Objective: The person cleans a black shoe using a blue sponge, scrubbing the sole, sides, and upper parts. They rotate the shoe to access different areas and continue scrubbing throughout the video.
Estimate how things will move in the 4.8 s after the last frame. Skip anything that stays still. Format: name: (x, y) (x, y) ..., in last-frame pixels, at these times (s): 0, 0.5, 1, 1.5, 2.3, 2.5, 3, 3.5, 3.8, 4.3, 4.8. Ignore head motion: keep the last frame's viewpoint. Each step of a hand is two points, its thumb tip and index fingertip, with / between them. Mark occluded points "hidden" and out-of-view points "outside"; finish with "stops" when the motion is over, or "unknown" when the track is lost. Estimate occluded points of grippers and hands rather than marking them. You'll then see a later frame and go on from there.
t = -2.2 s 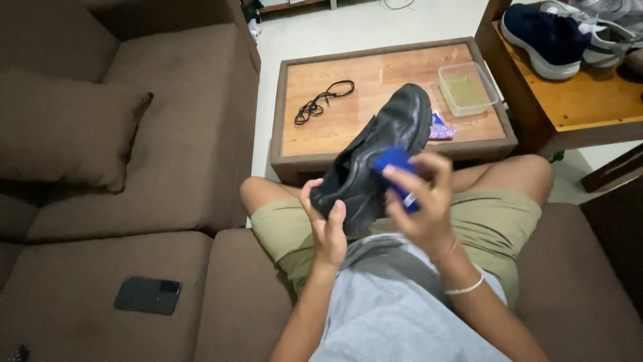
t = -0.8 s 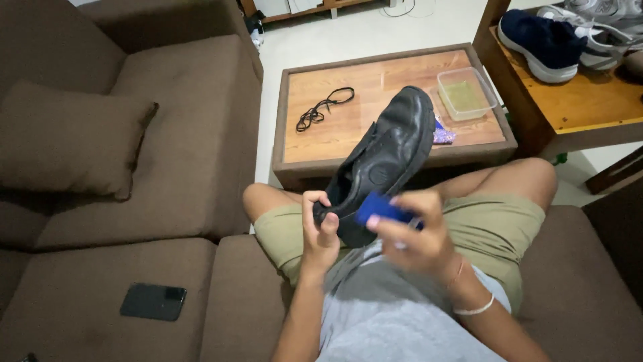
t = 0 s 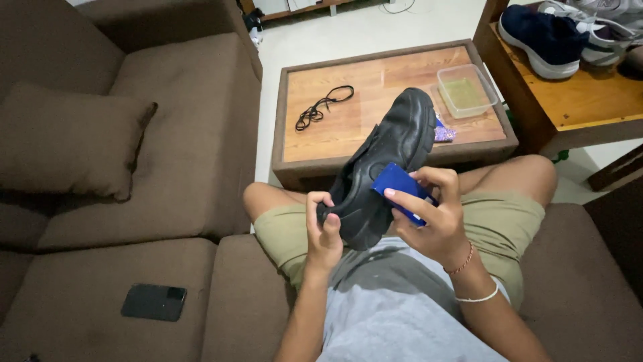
black leather shoe: (378, 166) (379, 173) (380, 175) (383, 180) (380, 182) (376, 175) (384, 188) (386, 190) (387, 193) (380, 183) (375, 164)
blue scrubbing brush: (402, 191) (423, 164) (444, 148) (441, 167) (455, 162) (413, 197) (445, 140) (432, 144) (452, 133) (427, 176) (370, 219)
left hand: (331, 210)/(331, 205) (335, 213)/(330, 206) (333, 214)/(329, 205) (341, 230)/(326, 216) (350, 250)/(327, 231) (352, 247)/(325, 231) (369, 265)/(339, 241) (374, 267)/(342, 245) (372, 270)/(339, 248) (355, 242)/(335, 229) (335, 225)/(324, 215)
right hand: (395, 206)/(389, 193) (418, 175)/(410, 160) (433, 162)/(433, 138) (433, 181)/(427, 159) (447, 178)/(458, 159) (408, 210)/(409, 200) (437, 151)/(442, 131) (426, 156)/(427, 137) (443, 144)/(446, 123) (418, 186)/(425, 167) (366, 238)/(364, 221)

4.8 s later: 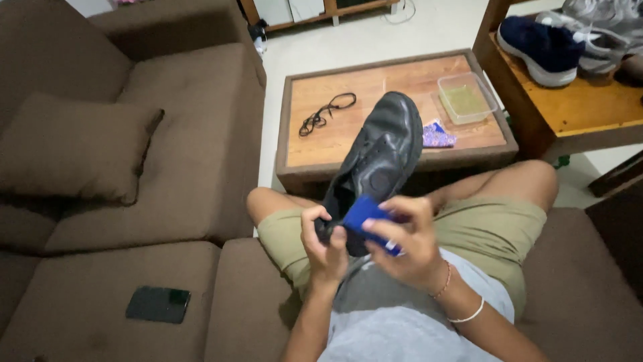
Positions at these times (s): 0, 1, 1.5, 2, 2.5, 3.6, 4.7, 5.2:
black leather shoe: (377, 169) (360, 162) (363, 168) (380, 111) (369, 90) (360, 115) (366, 142) (351, 122)
blue scrubbing brush: (372, 222) (388, 195) (392, 189) (404, 59) (401, 91) (383, 146) (388, 120) (394, 151)
left hand: (338, 228)/(327, 218) (332, 218)/(321, 215) (362, 165)/(352, 185) (367, 61)/(370, 69) (362, 82)/(351, 91) (325, 87)/(333, 90) (352, 102)/(351, 97) (320, 96)/(323, 95)
right hand: (368, 240)/(367, 224) (381, 210)/(381, 192) (386, 200)/(386, 183) (391, 72)/(400, 42) (385, 104)/(395, 72) (383, 162)/(368, 156) (380, 139)/(370, 128) (386, 166)/(379, 152)

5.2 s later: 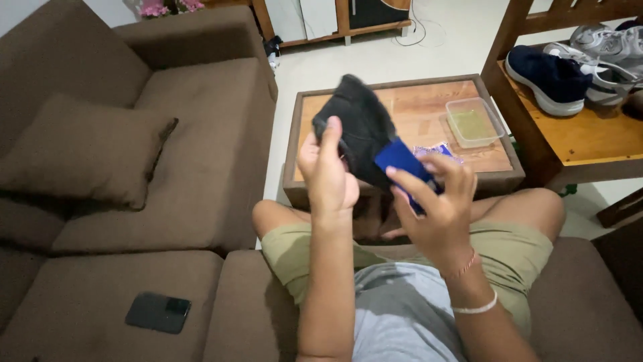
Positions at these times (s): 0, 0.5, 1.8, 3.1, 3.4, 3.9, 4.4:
black leather shoe: (364, 141) (352, 139) (350, 138) (382, 153) (388, 167) (392, 172) (393, 147)
blue scrubbing brush: (405, 171) (409, 188) (425, 175) (412, 152) (416, 150) (412, 146) (394, 169)
left hand: (336, 114)/(339, 113) (308, 117)/(310, 115) (293, 124)/(294, 125) (354, 127)/(363, 129) (368, 145)/(373, 136) (367, 145)/(373, 133) (356, 141)/(364, 131)
right hand: (396, 185)/(391, 171) (400, 198)/(396, 186) (413, 183)/(416, 176) (400, 168)/(409, 147) (404, 166)/(412, 147) (403, 159)/(401, 140) (389, 184)/(382, 172)

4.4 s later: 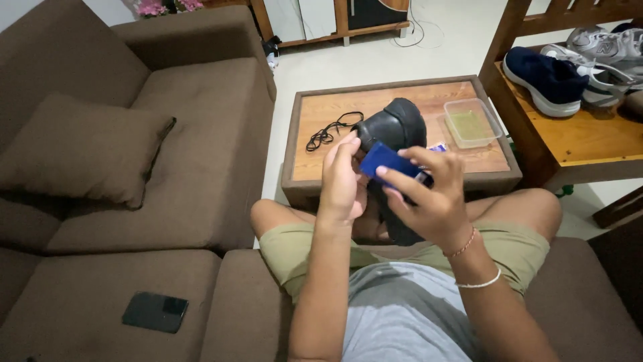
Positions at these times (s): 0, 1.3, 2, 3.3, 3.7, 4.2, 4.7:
black leather shoe: (392, 146) (376, 148) (365, 156) (386, 181) (391, 188) (381, 173) (368, 157)
blue scrubbing brush: (393, 168) (404, 185) (406, 212) (438, 171) (439, 172) (420, 176) (410, 157)
left hand: (356, 141)/(363, 130) (341, 135)/(348, 121) (327, 139)/(332, 128) (375, 168)/(371, 180) (368, 167)/(366, 185) (339, 153)/(351, 171) (351, 132)/(344, 132)
right hand: (388, 183)/(381, 171) (405, 198)/(393, 192) (401, 223)/(393, 216) (430, 181)/(427, 160) (433, 182)/(432, 162) (405, 203)/(426, 180) (397, 173)/(403, 153)

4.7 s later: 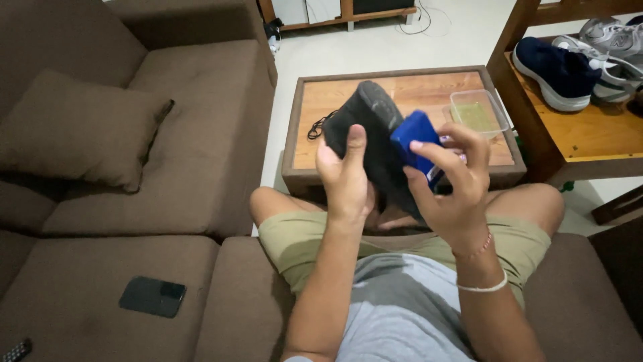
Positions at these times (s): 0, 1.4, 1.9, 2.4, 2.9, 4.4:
black leather shoe: (377, 146) (350, 149) (354, 150) (351, 160) (355, 167) (353, 168)
blue scrubbing brush: (421, 147) (425, 193) (422, 190) (406, 184) (422, 185) (394, 195)
left hand: (360, 118)/(352, 119) (271, 127)/(290, 133) (264, 135)/(284, 130) (278, 139)/(295, 134) (280, 154)/(292, 149) (281, 166)/(293, 166)
right hand: (407, 163)/(415, 142) (423, 201)/(428, 203) (414, 208)/(415, 192) (399, 202)/(395, 186) (409, 196)/(418, 181) (388, 210)/(384, 203)

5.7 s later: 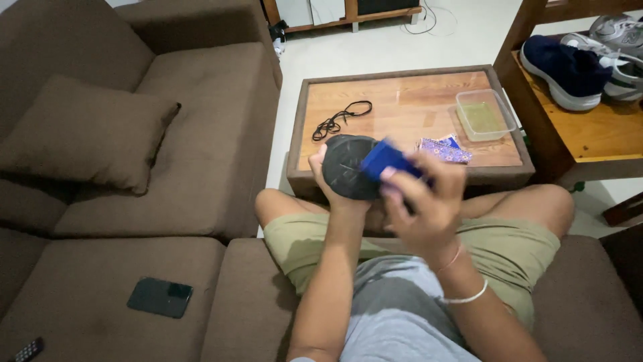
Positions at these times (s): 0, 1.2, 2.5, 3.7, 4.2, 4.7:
black leather shoe: (357, 168) (386, 170) (403, 185) (413, 178) (404, 178) (397, 183)
blue scrubbing brush: (394, 166) (364, 201) (472, 167) (394, 227) (414, 209) (451, 189)
left hand: (318, 143)/(332, 153) (335, 139)/(354, 150) (339, 148)/(367, 158) (367, 205)/(356, 187) (360, 213)/(345, 196) (362, 220)/(345, 205)
right hand: (389, 184)/(386, 174) (363, 216)/(354, 210) (477, 171)/(464, 168) (389, 238)/(378, 233) (408, 220)/(402, 217) (438, 197)/(442, 183)

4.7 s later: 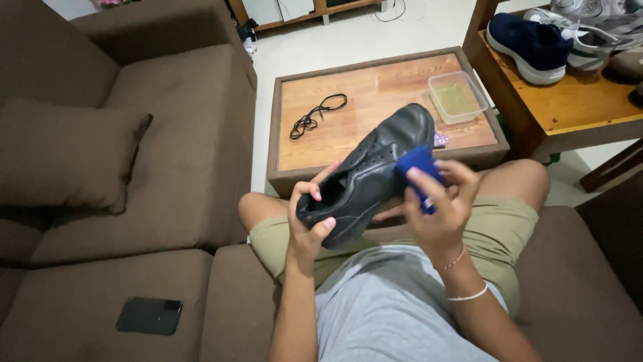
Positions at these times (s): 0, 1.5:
right hand: (411, 185)/(412, 171) (409, 198)/(405, 189)

